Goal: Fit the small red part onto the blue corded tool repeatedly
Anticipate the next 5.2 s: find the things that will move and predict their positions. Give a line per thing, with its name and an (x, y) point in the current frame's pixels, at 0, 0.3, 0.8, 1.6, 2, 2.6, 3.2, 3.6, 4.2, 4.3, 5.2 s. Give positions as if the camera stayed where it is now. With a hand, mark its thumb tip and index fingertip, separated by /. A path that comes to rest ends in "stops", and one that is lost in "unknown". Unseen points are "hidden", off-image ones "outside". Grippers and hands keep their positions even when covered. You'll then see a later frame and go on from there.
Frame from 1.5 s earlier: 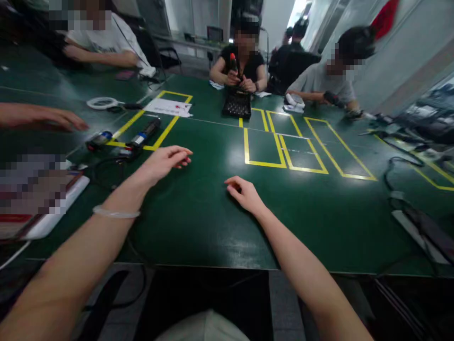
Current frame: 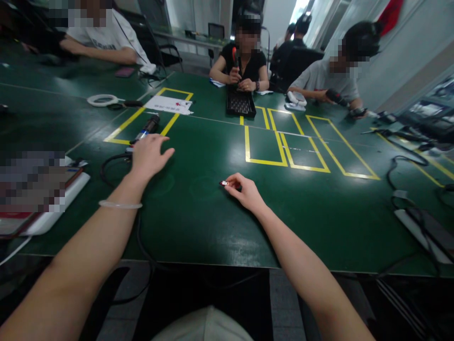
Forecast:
black and blue corded electric screwdriver: (145, 133) (144, 134) (178, 143) (231, 169) (231, 170) (224, 164) (152, 134) (140, 131) (144, 134) stops
small red part: (223, 184) (222, 185) (224, 184) (223, 188) (223, 187) hidden hidden hidden (162, 143) (188, 146) (222, 188)
left hand: (174, 151)/(168, 141) (148, 152)/(133, 144) (179, 163)/(169, 149) (220, 193)/(224, 175) (221, 194)/(224, 176) (214, 183)/(212, 168) (155, 153)/(141, 142) (144, 150)/(132, 144) (160, 138)/(161, 137) (185, 148)/(189, 147) (226, 186)/(219, 193)
right hand: (225, 188)/(226, 185) (225, 188)/(226, 186) (225, 189)/(228, 185) (224, 192)/(230, 190) (227, 191)/(226, 191) (234, 188)/(230, 184) (233, 187)/(228, 185) (231, 188)/(228, 187) (230, 187)/(227, 186) (230, 187)/(227, 186) (224, 191)/(223, 186)

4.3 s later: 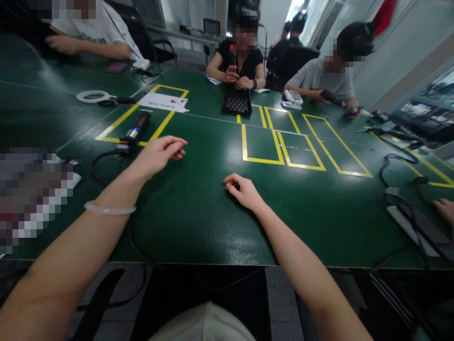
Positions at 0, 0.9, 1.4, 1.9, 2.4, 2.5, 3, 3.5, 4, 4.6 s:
black and blue corded electric screwdriver: (135, 132) (135, 132) (135, 132) (136, 131) (139, 133) (149, 136) (201, 155) (225, 171) (225, 172) (223, 165)
small red part: (184, 144) (219, 187) (220, 184) (220, 184) (219, 185) (218, 186) (221, 183) (219, 185) (220, 186) hidden
left hand: (181, 146)/(185, 145) (223, 185)/(216, 192) (219, 181)/(217, 183) (145, 150)/(123, 136) (147, 154)/(128, 141) (156, 157)/(139, 143) (199, 176)/(194, 159) (216, 190)/(218, 174) (221, 190)/(219, 176) (214, 183)/(213, 167)

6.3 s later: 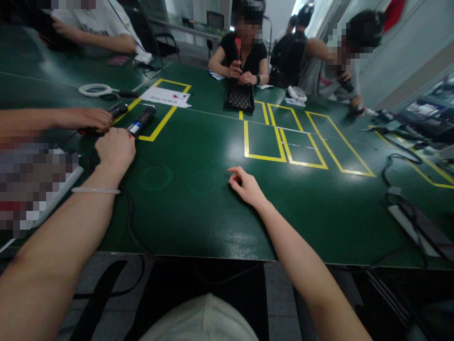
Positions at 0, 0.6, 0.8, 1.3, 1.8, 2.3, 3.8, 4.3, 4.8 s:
black and blue corded electric screwdriver: (138, 124) (138, 124) (138, 124) (138, 124) (138, 124) (138, 124) (139, 125) (156, 132) (214, 157)
small red part: hidden (155, 138) (190, 146) (218, 182) (220, 181) stops
left hand: (136, 139)/(124, 136) (150, 133)/(151, 132) (191, 149)/(194, 145) (220, 185)/(218, 183) (218, 185)/(218, 179) (219, 183)/(219, 181) (153, 144)/(134, 126) (162, 155)/(151, 142) (212, 181)/(212, 161)
right hand: (232, 182)/(227, 173) (230, 183)/(226, 174) (229, 183)/(225, 175) (219, 185)/(221, 182) (223, 185)/(224, 179) stops

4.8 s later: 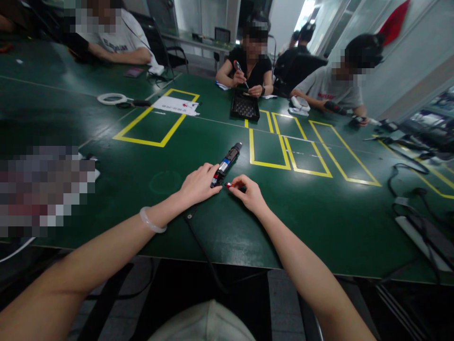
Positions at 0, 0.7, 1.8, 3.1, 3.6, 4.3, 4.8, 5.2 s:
black and blue corded electric screwdriver: (226, 165) (234, 168) (206, 148) (160, 129) stops
left hand: (219, 186)/(219, 167) (224, 190)/(225, 171) (200, 167)/(196, 151) (171, 140)/(169, 139) (225, 185)/(225, 183) (228, 188)/(228, 183) (226, 184)/(226, 181) (226, 184)/(226, 180)

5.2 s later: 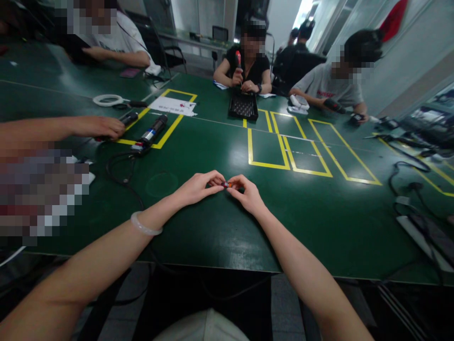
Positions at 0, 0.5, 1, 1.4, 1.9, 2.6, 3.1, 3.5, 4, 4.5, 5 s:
black and blue corded electric screwdriver: (151, 134) (151, 134) (154, 136) (186, 151) (229, 171) (231, 171) (228, 168) (192, 146) (154, 134) stops
left hand: (223, 186)/(223, 182) (153, 151)/(137, 142) (156, 156)/(146, 149) (188, 171)/(179, 160) (226, 193)/(225, 172) (231, 191)/(226, 173) (225, 184)/(226, 168) (195, 162)/(190, 150) (158, 150)/(155, 141) (159, 152)/(151, 145) (153, 144)/(147, 142)
right hand: (228, 190)/(229, 185) (231, 188)/(232, 184) (233, 185)/(232, 178) (236, 178)/(235, 183) (234, 182)/(236, 185) (230, 184)/(233, 186) (234, 184)/(232, 186) stops

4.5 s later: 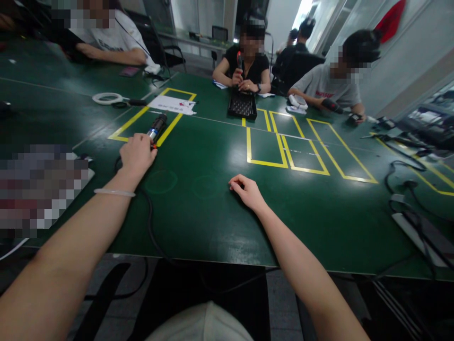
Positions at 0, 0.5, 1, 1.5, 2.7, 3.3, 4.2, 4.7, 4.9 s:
black and blue corded electric screwdriver: (155, 132) (153, 132) (152, 133) (152, 133) (152, 133) (152, 133) (210, 157) (228, 171) (228, 170)
small red part: hidden hidden (220, 173) (226, 185) (226, 184) (224, 185) (225, 183) (223, 187) (221, 187)
left hand: (159, 150)/(150, 142) (153, 141)/(147, 139) (219, 172)/(222, 168) (226, 186)/(228, 183) (224, 184)/(223, 182) (157, 150)/(145, 140) (207, 179)/(207, 161) (220, 193)/(225, 174) (221, 193)/(225, 173)
right hand: (232, 183)/(230, 186) (231, 184)/(230, 185) (229, 183)/(227, 183) (226, 185)/(227, 185) (226, 188)/(229, 183) (226, 188)/(228, 184) (226, 186)/(230, 181) (224, 190)/(226, 189) (225, 189)/(224, 189)

